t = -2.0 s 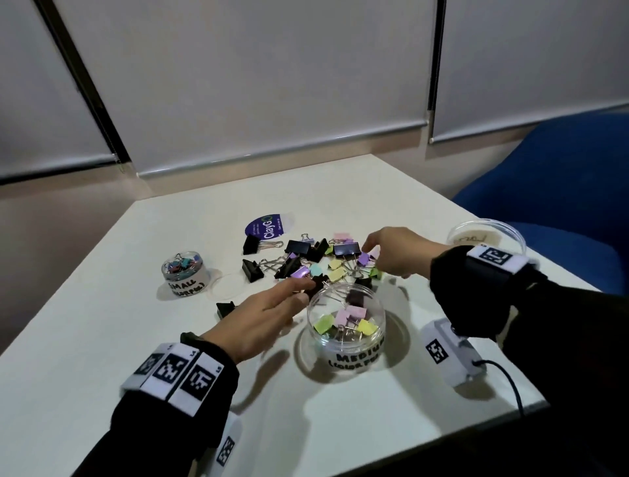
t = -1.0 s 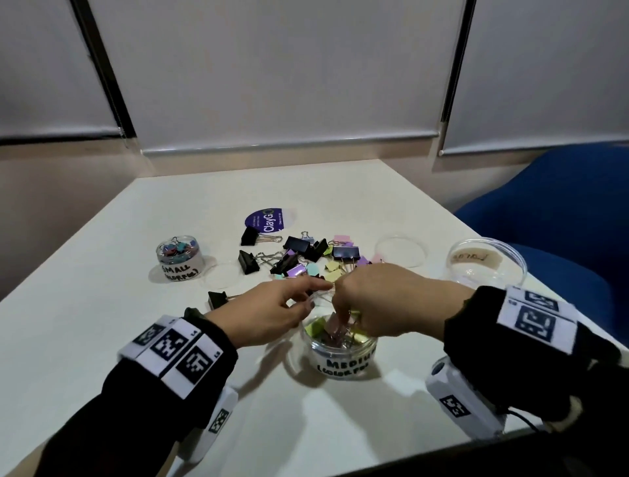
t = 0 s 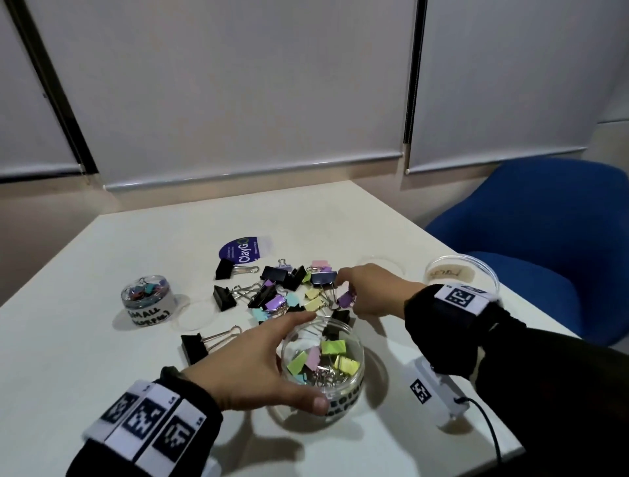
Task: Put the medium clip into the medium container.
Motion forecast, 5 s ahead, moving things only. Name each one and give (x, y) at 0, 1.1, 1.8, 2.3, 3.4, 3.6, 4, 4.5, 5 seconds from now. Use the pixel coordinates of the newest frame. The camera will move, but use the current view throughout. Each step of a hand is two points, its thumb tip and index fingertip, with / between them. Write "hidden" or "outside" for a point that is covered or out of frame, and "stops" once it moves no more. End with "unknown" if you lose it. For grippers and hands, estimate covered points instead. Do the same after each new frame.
clear jar labelled Medium: (323, 368) (327, 371) (326, 372) (325, 376) (326, 378) (325, 380) (325, 382) (326, 394) (329, 389)
purple binder clip: (346, 299) hidden hidden (346, 391) stops
pink binder clip: (361, 291) (361, 291) (361, 291) hidden hidden hidden (315, 364) (314, 368) (313, 371)
left hand: (328, 412)/(321, 308) (329, 407)/(324, 310) (327, 406)/(321, 311) (325, 409)/(320, 314) (326, 412)/(324, 314) (322, 412)/(321, 314) (320, 413)/(320, 317) (321, 412)/(311, 348) (259, 369)/(279, 336)
right hand: (362, 303)/(336, 285) (368, 331)/(367, 317) (388, 318)/(371, 314) (340, 339)/(332, 345) (378, 324)/(363, 317) (360, 320)/(355, 312) (312, 331)/(317, 334) (313, 349)/(292, 353) (334, 319)/(329, 322)

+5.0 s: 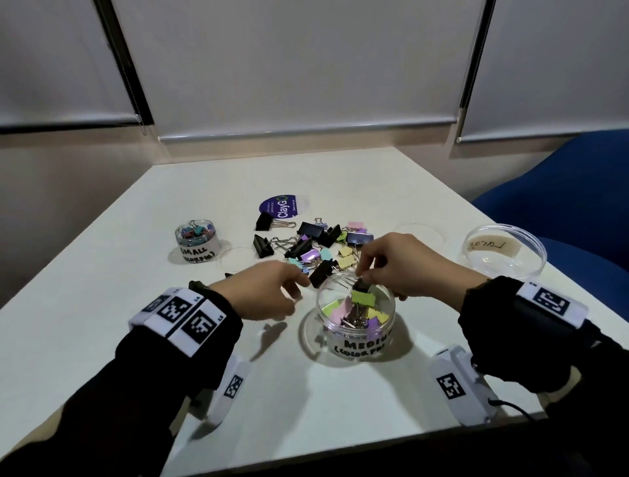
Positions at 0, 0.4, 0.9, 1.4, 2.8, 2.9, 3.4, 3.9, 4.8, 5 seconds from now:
teal binder clip: (294, 263) (312, 276) (342, 298) (335, 305) (335, 305) (335, 305) (335, 305) (335, 305) (335, 305) hidden
lavender-blue binder clip: (310, 256) (310, 256) (313, 256) (318, 255) (337, 289) (344, 294) (376, 317) stops
teal binder clip: (326, 254) (326, 254) hidden hidden hidden hidden hidden (328, 255) (350, 262) (360, 303)
left hand: (292, 309)/(312, 284) (296, 273)/(304, 261) (342, 317)/(357, 301) (317, 260)/(338, 265) (353, 299)/(363, 302) (366, 308)/(371, 306) (337, 254)/(343, 248) (322, 256)/(332, 245) (353, 275)/(360, 254) (348, 316)/(373, 290)
right hand: (366, 274)/(361, 276) (364, 283)/(365, 286) (374, 289)/(362, 280) (364, 289)/(352, 278) (364, 289)/(350, 279) (362, 289)/(351, 287) (382, 285)/(369, 278) (384, 295)/(362, 277) (390, 295)/(359, 280) (387, 291)/(353, 279)

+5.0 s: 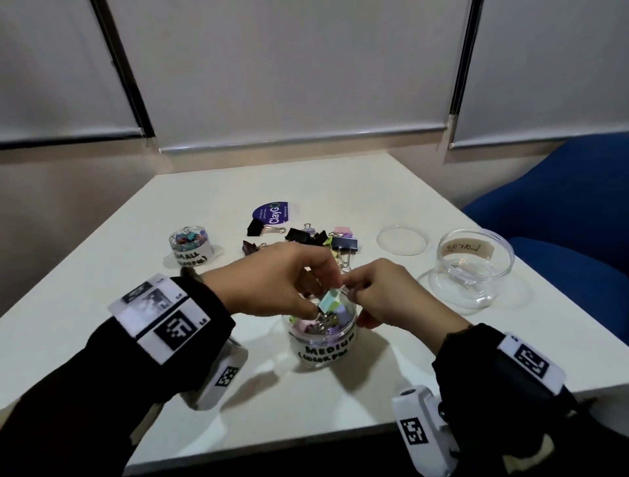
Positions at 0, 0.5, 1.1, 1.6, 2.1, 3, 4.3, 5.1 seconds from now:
clear jar labelled Medium: (322, 329) (322, 329) (295, 332) (287, 324) (269, 308) (290, 310) (293, 311) (284, 312)
teal binder clip: (329, 301) hidden hidden hidden hidden hidden (273, 299) (273, 299)
purple binder clip: hidden hidden hidden (274, 278) (274, 278) (274, 278) hidden (285, 269)
left hand: (318, 313)/(340, 289) (314, 297)/(336, 282) (318, 343)/(307, 274) (316, 331)/(286, 275) (296, 309)/(266, 255) (315, 319)/(284, 273) (301, 333)/(290, 273) (295, 332)/(278, 278)
right hand: (359, 290)/(330, 280) (352, 290)/(328, 280) (368, 269)/(349, 265) (366, 262)/(348, 264) (331, 264)/(322, 261) (350, 269)/(341, 260) (310, 274)/(295, 269) (290, 290)/(282, 284)

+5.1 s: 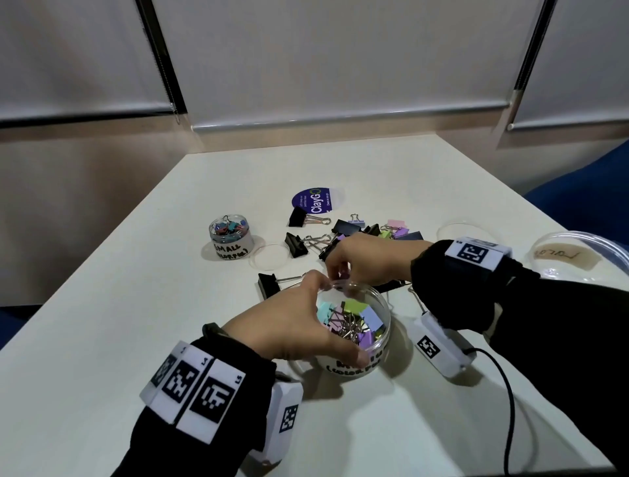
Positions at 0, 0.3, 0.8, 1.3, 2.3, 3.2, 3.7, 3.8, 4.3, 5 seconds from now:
purple binder clip: (344, 272) (346, 231) hidden hidden hidden hidden hidden hidden hidden hidden
purple binder clip: hidden hidden hidden hidden (339, 251) (358, 265) (358, 293) (358, 293) (361, 263) (356, 291)
left hand: (364, 354)/(336, 283) (364, 362)/(337, 280) (362, 360)/(337, 306) (380, 347)/(367, 268) (380, 348)/(363, 266) (377, 343)/(366, 265) (365, 342)/(343, 266) (363, 345)/(345, 268) (371, 350)/(340, 280) (383, 342)/(343, 285)
right hand: (344, 294)/(335, 286) (354, 239)/(339, 225) (323, 323)/(329, 311) (374, 244)/(358, 237) (370, 257)/(356, 250) (374, 260)/(365, 261) (370, 270)/(351, 268) (359, 290)/(340, 275) (353, 271)/(359, 259) (408, 217)/(397, 213)

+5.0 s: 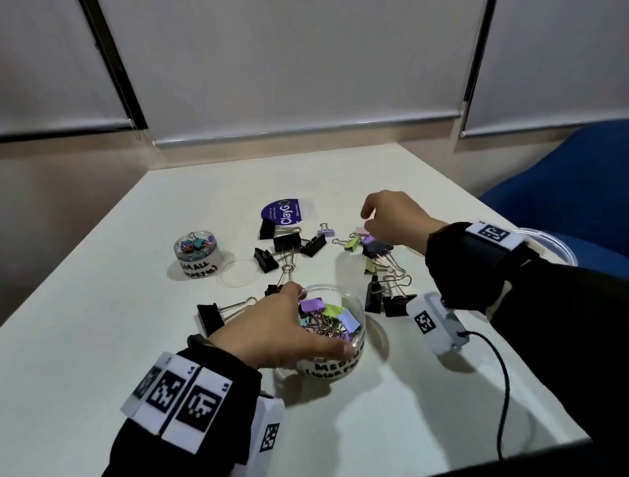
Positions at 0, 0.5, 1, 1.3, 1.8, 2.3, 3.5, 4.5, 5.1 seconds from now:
clear jar labelled Medium: (330, 332) (334, 330) (333, 330) (335, 331) (337, 332) (339, 326) (345, 301) (363, 315) (361, 312)
yellow binder clip: (371, 266) (368, 264) (359, 262) (351, 260) (368, 309) stops
pink binder clip: (361, 231) (361, 231) (361, 231) (361, 231) (361, 231) (361, 231) (361, 231) (361, 231) (366, 247)
left hand: (355, 348)/(314, 294) (357, 347)/(318, 290) (356, 349)/(318, 290) (357, 352)/(318, 289) (359, 348)/(318, 289) (363, 336)/(333, 267) (369, 313)/(324, 258) (386, 336)/(342, 261) (384, 334)/(345, 259)
right hand: (373, 223)/(363, 220) (369, 273)/(359, 255) (377, 256)/(357, 250) (355, 266)/(340, 257) (373, 248)/(347, 249) (384, 249)/(378, 246) (351, 239)/(334, 220) (376, 238)/(358, 219) (378, 252)/(369, 248)

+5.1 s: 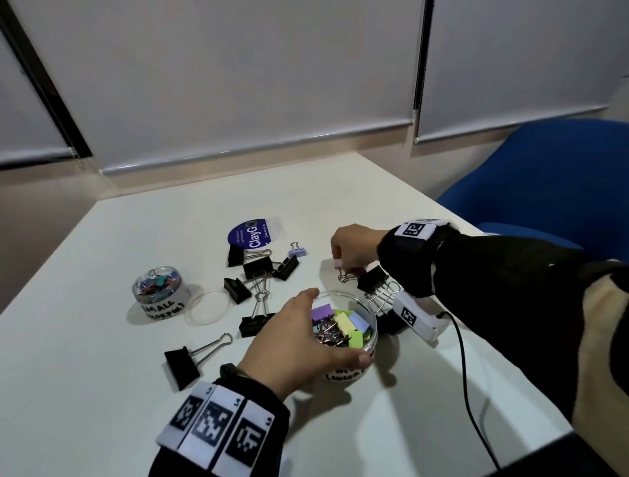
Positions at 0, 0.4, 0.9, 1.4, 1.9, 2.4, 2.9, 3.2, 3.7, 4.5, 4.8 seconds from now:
clear jar labelled Medium: (342, 336) (340, 336) (334, 341) (339, 342) (349, 345) (350, 344) (352, 350) (353, 350) (354, 348) (348, 347) (348, 347)
purple binder clip: hidden hidden hidden hidden (360, 326) (355, 361) stops
pink binder clip: (339, 264) (340, 268) (342, 275) (342, 275) (342, 275) (342, 275) (342, 275) (348, 292) (361, 330) (361, 318) (361, 318)
left hand: (368, 359)/(320, 282) (366, 365)/(320, 291) (357, 373)/(324, 293) (376, 384)/(322, 303) (373, 385)/(340, 296) (354, 400)/(331, 301) (379, 379)/(337, 296) (378, 387)/(339, 298) (377, 378)/(335, 309) (303, 284)/(291, 275) (299, 262)/(294, 251)
right hand: (352, 268)/(343, 264) (342, 272)/(338, 259) (351, 267)/(335, 263) (345, 301)/(347, 296) (362, 306)/(344, 297) (347, 304)/(339, 305) (343, 278)/(326, 260) (349, 289)/(335, 287) (331, 315)/(344, 309) (369, 309)/(352, 302) (367, 304)/(353, 285)

